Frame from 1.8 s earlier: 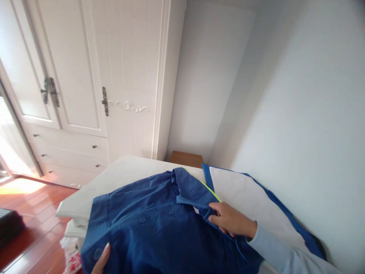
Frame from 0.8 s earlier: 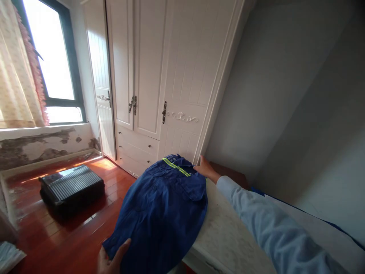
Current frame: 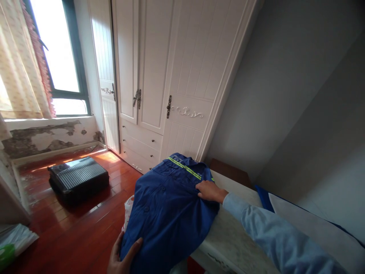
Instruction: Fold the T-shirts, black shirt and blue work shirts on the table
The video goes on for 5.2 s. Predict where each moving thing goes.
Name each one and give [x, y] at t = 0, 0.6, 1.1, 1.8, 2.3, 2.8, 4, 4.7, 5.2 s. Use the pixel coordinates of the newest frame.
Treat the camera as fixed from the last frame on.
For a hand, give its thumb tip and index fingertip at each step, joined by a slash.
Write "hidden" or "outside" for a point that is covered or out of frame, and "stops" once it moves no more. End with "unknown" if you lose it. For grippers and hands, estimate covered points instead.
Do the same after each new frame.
dark blue work shirt with reflective stripes: [170, 207] [210, 218] [165, 189] [167, 178] [190, 186] stops
white collared T-shirt with black lettering: [325, 236] [325, 236] [325, 236] [325, 236] [325, 236] hidden hidden [293, 258] [171, 159]
left hand: [140, 235]/[125, 232] [152, 223]/[138, 209] [127, 221]/[128, 219] [160, 195]/[160, 186] [199, 191]/[193, 180] [253, 232]/[253, 223] [237, 209]/[238, 209] [160, 216]/[157, 197] [138, 185]/[136, 182]
right hand: [201, 195]/[198, 193] [234, 178]/[235, 180] [177, 160]/[178, 152] [189, 165]/[194, 166] [218, 195]/[217, 189] unknown

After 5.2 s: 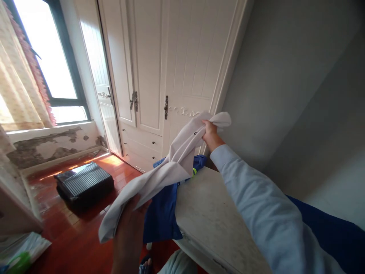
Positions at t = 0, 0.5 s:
white collared T-shirt with black lettering: [165, 171] [155, 193]
left hand: [135, 199]/[133, 195] [139, 244]/[136, 240]

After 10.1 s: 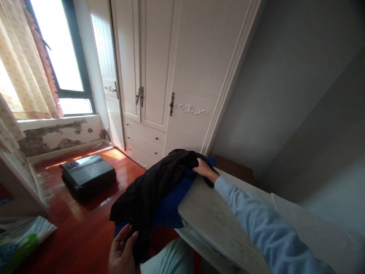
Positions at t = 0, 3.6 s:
black shirt: [154, 190] [183, 182]
white T-shirt with red print: [319, 232] outside
left hand: [135, 229]/[129, 226] outside
right hand: [194, 168]/[195, 159] outside

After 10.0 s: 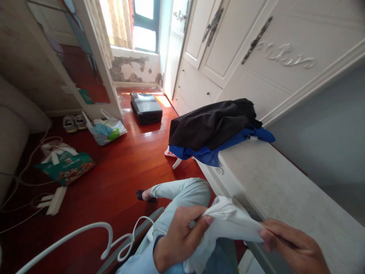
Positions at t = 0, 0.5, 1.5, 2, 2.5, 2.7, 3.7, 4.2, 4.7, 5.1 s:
white T-shirt with red print: [222, 225] [213, 216] [242, 208] [218, 160] [222, 118] [212, 124] [223, 120] [223, 120] [223, 120] [216, 124]
left hand: [209, 218]/[209, 230] [198, 203]/[195, 206] unknown

